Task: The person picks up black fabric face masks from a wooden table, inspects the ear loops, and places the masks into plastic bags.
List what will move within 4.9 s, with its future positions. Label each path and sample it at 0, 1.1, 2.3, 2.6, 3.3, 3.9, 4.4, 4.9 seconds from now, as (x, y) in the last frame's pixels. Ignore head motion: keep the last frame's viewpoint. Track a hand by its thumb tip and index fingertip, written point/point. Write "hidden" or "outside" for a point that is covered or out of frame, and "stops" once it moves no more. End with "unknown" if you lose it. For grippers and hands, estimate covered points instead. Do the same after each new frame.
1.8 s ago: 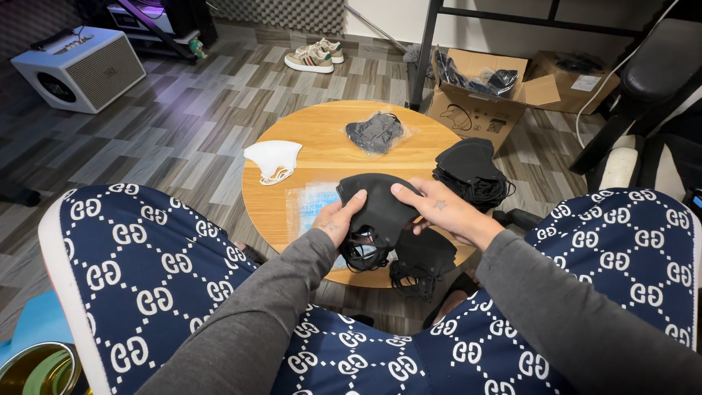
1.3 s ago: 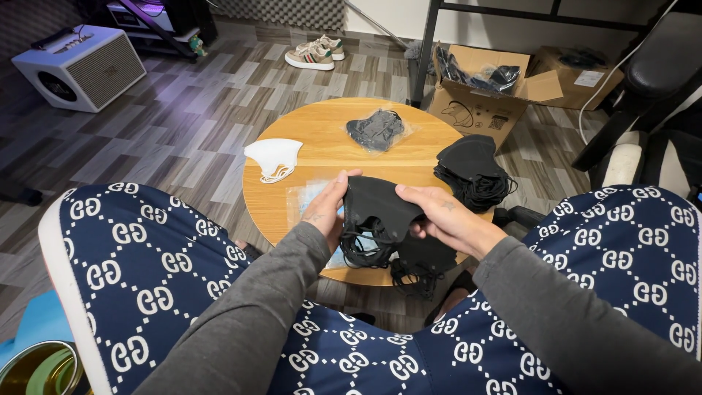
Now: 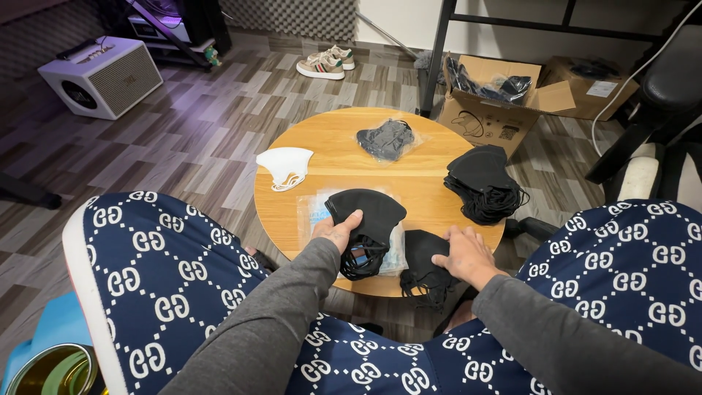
stack of black face masks: (365, 221) (366, 218) (376, 220) (386, 218) (393, 231) (411, 224) (430, 225) (430, 227)
black face mask: (424, 256) (468, 204) (395, 215) (392, 215) hidden hidden hidden hidden
left hand: (365, 212)/(355, 218) (368, 208)/(362, 217) (390, 200)/(387, 211) (375, 183)/(373, 189) (384, 208)/(378, 202) (390, 220)/(381, 220) (333, 212)/(314, 220) (311, 231)/(283, 222)
right hand: (435, 260)/(447, 238) (480, 190)/(469, 184) (401, 195)/(406, 184) (403, 189)/(398, 200) (399, 195)/(393, 198) (400, 204)/(409, 216) (430, 204)/(438, 215) (429, 205)/(438, 214)

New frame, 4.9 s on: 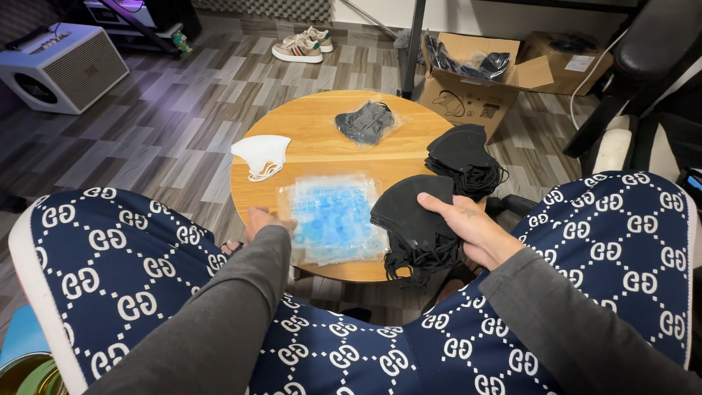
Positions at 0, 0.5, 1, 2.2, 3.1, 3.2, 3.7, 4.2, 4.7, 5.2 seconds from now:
stack of black face masks: (416, 214) (412, 203) (415, 138) (379, 210) (373, 197) (370, 197) (368, 198) (353, 187) (343, 167) (374, 177)
clear plastic bag: (332, 217) (330, 210) (347, 171) (371, 204) (362, 192) (366, 195) (367, 196) (353, 187) (345, 161) (373, 169)
left hand: (297, 224)/(268, 216) (325, 189)/(311, 187) (352, 181)/(342, 179) (386, 178)/(379, 136) (357, 187)/(346, 192) (360, 189)/(349, 194) (364, 189)/(354, 197) (349, 174)/(328, 178) (336, 158)/(326, 169) (341, 168)/(337, 170)
right hand: (414, 192)/(423, 200) (406, 188)/(411, 179) (408, 124)/(415, 115) (388, 192)/(396, 194) (371, 184)/(381, 200) (369, 184)/(383, 196) (378, 192)/(380, 204) (412, 165)/(403, 178) (375, 184)/(379, 194) (389, 190)/(397, 188)

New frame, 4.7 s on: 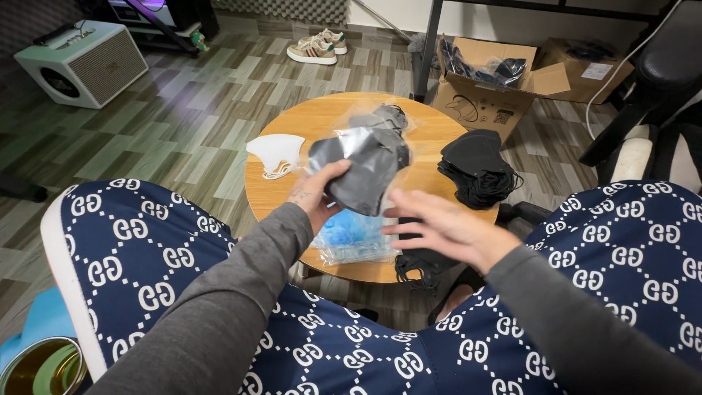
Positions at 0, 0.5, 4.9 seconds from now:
stack of black face masks: (359, 168) (389, 179) hidden
clear plastic bag: (361, 162) (388, 171) hidden
left hand: (352, 160)/(341, 169) (356, 170)/(352, 171) (344, 182)/(343, 187)
right hand: (391, 186)/(393, 197) (404, 193)/(412, 191) outside

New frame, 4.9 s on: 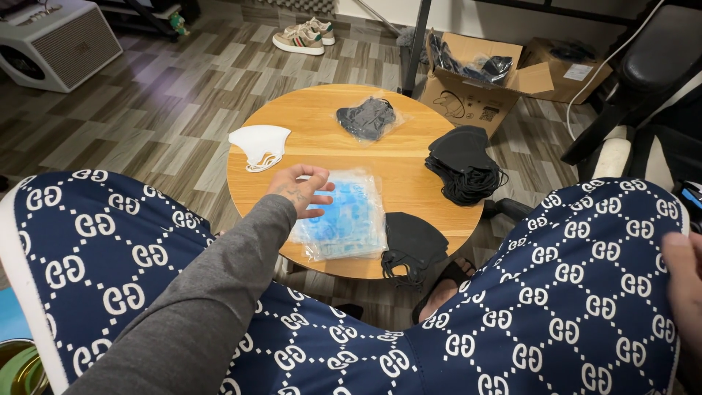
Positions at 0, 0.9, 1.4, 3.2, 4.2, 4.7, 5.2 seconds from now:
black face mask: (415, 239) (415, 239) (415, 239) (415, 239) (428, 216) (363, 225) (348, 222)
left hand: (326, 171)/(325, 177) (327, 170)/(325, 176) (305, 165)/(306, 184) (212, 146)/(209, 149) (347, 186)/(342, 185) (374, 193)/(367, 194) (344, 209)/(333, 195)
right hand: (676, 235)/(668, 232) (647, 227)/(640, 249) (519, 161)/(515, 147) (477, 167)/(475, 156) (436, 202)/(438, 193) (388, 211)/(385, 205) (415, 248)/(429, 219)

